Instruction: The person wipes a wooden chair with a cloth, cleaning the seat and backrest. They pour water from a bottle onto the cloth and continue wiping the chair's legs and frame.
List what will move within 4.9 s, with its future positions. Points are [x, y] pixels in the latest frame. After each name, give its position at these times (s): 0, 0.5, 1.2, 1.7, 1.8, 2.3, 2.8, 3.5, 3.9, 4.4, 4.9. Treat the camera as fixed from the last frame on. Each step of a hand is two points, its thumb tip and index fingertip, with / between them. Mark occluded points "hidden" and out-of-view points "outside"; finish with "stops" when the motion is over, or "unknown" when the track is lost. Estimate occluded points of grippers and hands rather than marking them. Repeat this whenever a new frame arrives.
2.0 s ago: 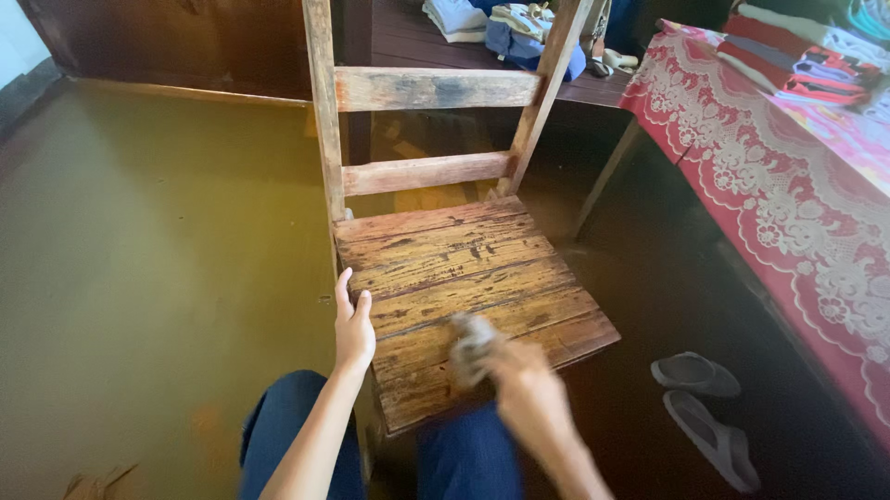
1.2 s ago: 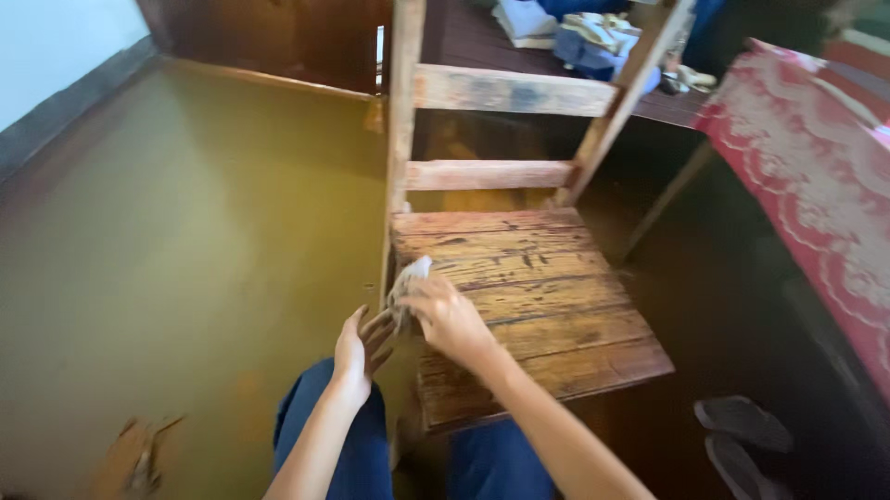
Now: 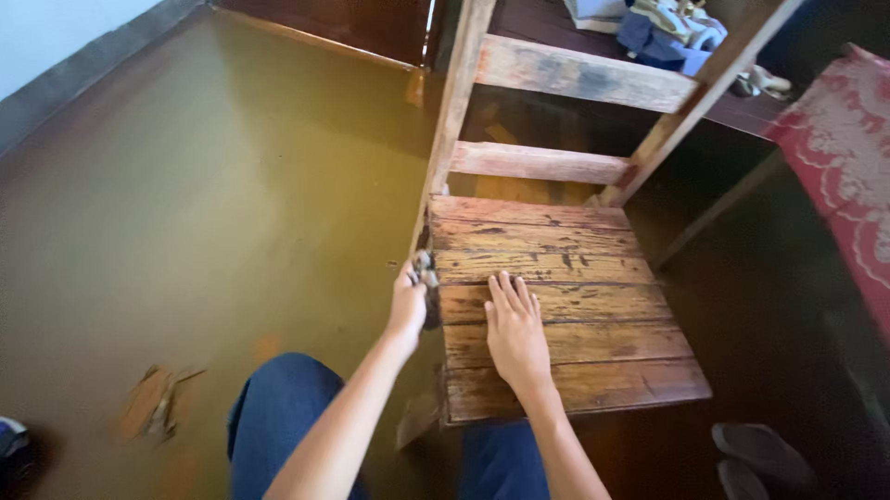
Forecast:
grey cleaning cloth: [426, 282] [429, 332] [423, 299] [431, 240] [433, 247] [443, 267] [438, 256] [522, 333] [598, 358] [516, 354] [630, 294]
left hand: [426, 283]/[428, 255] [424, 346]/[433, 318] [423, 290]/[431, 286] [433, 212]/[438, 217] [440, 223]/[446, 228] [459, 285]/[459, 272] [449, 273]/[452, 257] [511, 287]/[532, 277] [508, 323]/[511, 307] [472, 324]/[479, 299] [455, 314]/[460, 284]
right hand: [489, 305]/[495, 278] [490, 302]/[496, 276] [489, 303]/[497, 276] [490, 301]/[497, 275] [490, 301]/[497, 276] [490, 301]/[497, 274] [490, 301]/[496, 275] [520, 341]/[531, 299] [595, 367]/[605, 340] [523, 386]/[508, 366] [634, 299]/[629, 280]

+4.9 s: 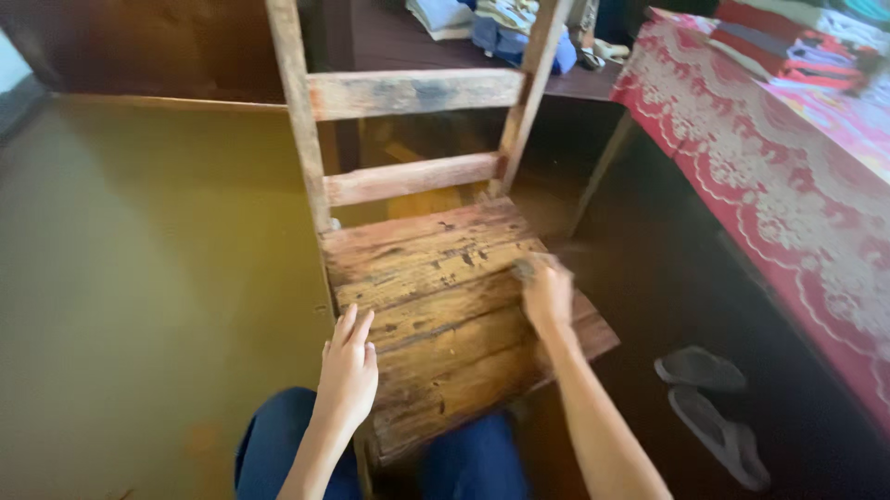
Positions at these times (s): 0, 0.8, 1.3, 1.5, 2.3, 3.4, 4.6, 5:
wooden chair: [439, 257] [439, 257] [439, 257] [439, 257] [439, 257] [429, 257] [451, 231] [456, 229]
grey cleaning cloth: [528, 269] [470, 226] [328, 249] [367, 232] [528, 304] [582, 362] [537, 375] [509, 390]
left hand: [369, 342]/[368, 311] [369, 336]/[343, 295] [357, 329]/[280, 295] [358, 328]/[281, 294] [352, 325]/[293, 296] [337, 319]/[343, 326] [311, 284]/[317, 288] [330, 284]/[315, 265]
right hand: [534, 274]/[524, 257] [480, 235]/[471, 221] [347, 258]/[315, 250] [392, 243]/[364, 237] [543, 326]/[528, 300] [597, 348]/[614, 334] [551, 349]/[543, 331] [520, 368]/[514, 356]

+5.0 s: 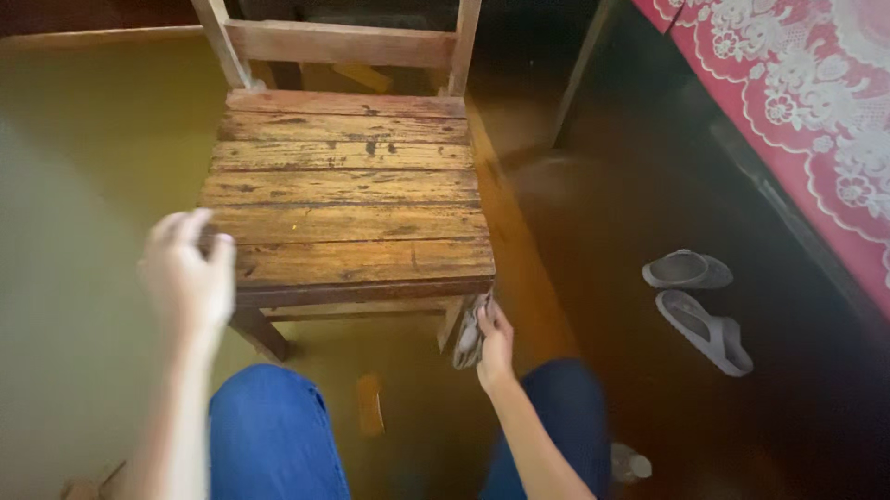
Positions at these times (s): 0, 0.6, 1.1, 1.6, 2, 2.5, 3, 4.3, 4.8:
grey cleaning cloth: [471, 333] [463, 331] [451, 357] [456, 361] [451, 362] [452, 326] [454, 326] [470, 325] [446, 330]
left hand: [227, 236]/[206, 215] [381, 284]/[384, 263] [385, 283]/[386, 259] [385, 289]/[386, 263] [459, 381]/[440, 345] [449, 307]/[455, 309] [455, 316]/[464, 309] [464, 303]/[469, 307] [451, 327]/[458, 305]
right hand: [481, 309]/[478, 297] [482, 318]/[477, 310] [468, 346]/[461, 339] [468, 362]/[453, 346] [480, 358]/[456, 349] [469, 303]/[472, 283] [471, 304]/[472, 288] [478, 311]/[476, 294] [480, 311]/[482, 292]

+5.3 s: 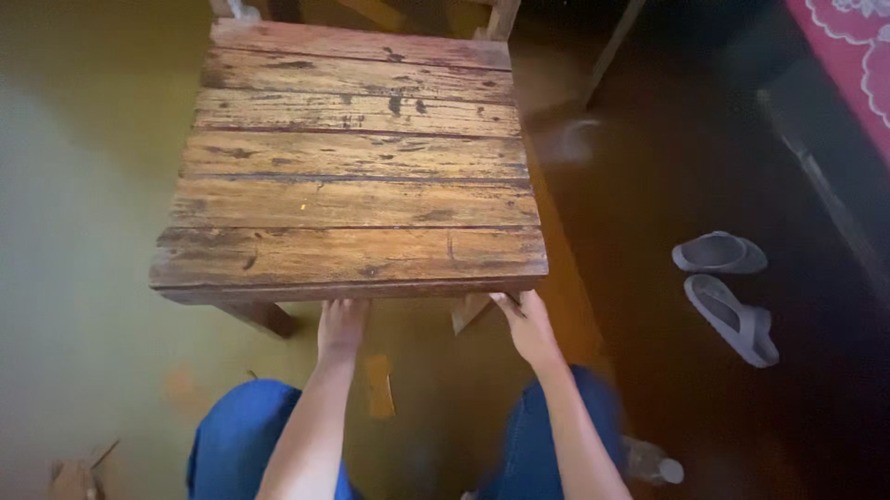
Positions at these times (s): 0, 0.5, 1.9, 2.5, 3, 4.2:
grey cleaning cloth: [444, 305] [441, 304] [365, 309] [330, 305] [455, 305] [342, 308]
left hand: [354, 313]/[359, 297] [445, 315]/[464, 283] [364, 317]/[352, 294] [292, 278]/[317, 265] [410, 286]/[433, 280] [347, 269]/[353, 261]

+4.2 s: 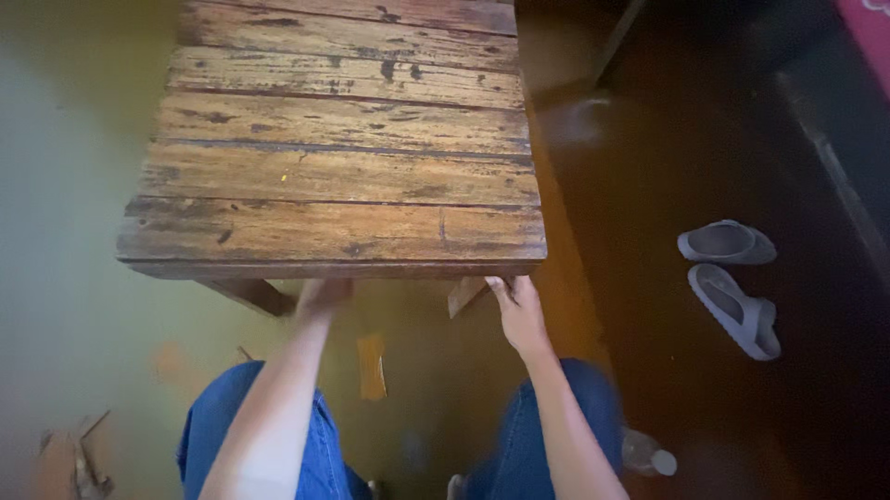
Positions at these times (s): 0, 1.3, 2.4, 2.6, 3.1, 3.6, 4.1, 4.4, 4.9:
wooden chair: [348, 58] [358, 54] [362, 59] [359, 56] [350, 54] [356, 61] [364, 51] [353, 39] [349, 22]
grey cleaning cloth: [334, 289] [391, 293] [258, 295] [248, 305] [254, 314] [266, 308] [387, 309] [380, 297] [320, 254]
left hand: [340, 250]/[346, 241] [385, 291]/[378, 280] [274, 307]/[273, 295] [283, 300]/[278, 286] [288, 306]/[286, 297] [298, 317]/[292, 312] [355, 280]/[366, 288] [333, 256]/[358, 266] [258, 210]/[296, 221]
right hand: [491, 279]/[495, 258] [496, 276]/[501, 253] [496, 273]/[501, 252] [496, 271]/[502, 251] [496, 273]/[505, 248] [495, 278]/[506, 251] [482, 273]/[498, 239] [476, 277]/[493, 241] [421, 290]/[446, 249]

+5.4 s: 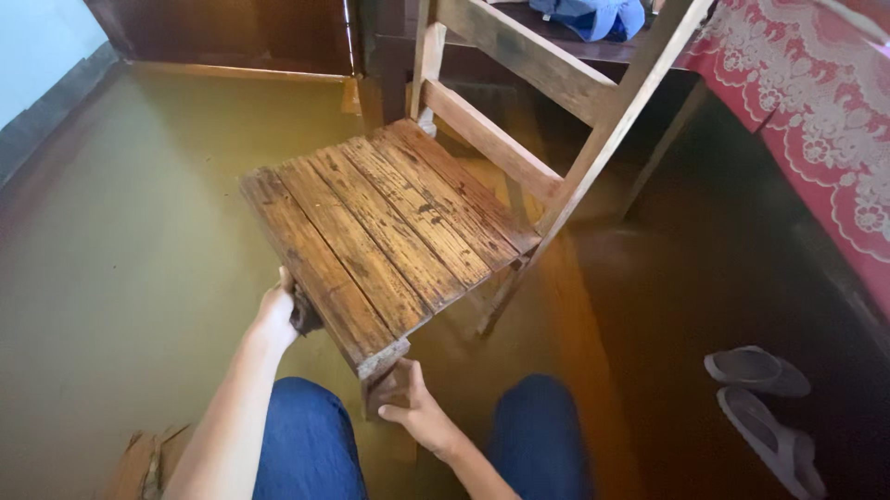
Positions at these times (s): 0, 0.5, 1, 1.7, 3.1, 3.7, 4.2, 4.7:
grey cleaning cloth: [302, 311] [384, 395] [429, 337] [409, 336] [375, 376] [393, 370] [380, 389] [386, 417]
left hand: [283, 267]/[304, 275] [357, 377]/[375, 372] [303, 355]/[309, 346] [332, 320]/[319, 316] [334, 323]/[320, 318] [335, 327]/[322, 321] [329, 347]/[328, 344] [351, 366]/[363, 367]
right hand: [381, 413]/[394, 364] [395, 394]/[382, 381] [430, 335]/[445, 319] [408, 344]/[424, 328] [384, 387]/[382, 360] [396, 366]/[417, 342] [389, 380]/[392, 359] [385, 407]/[390, 388]

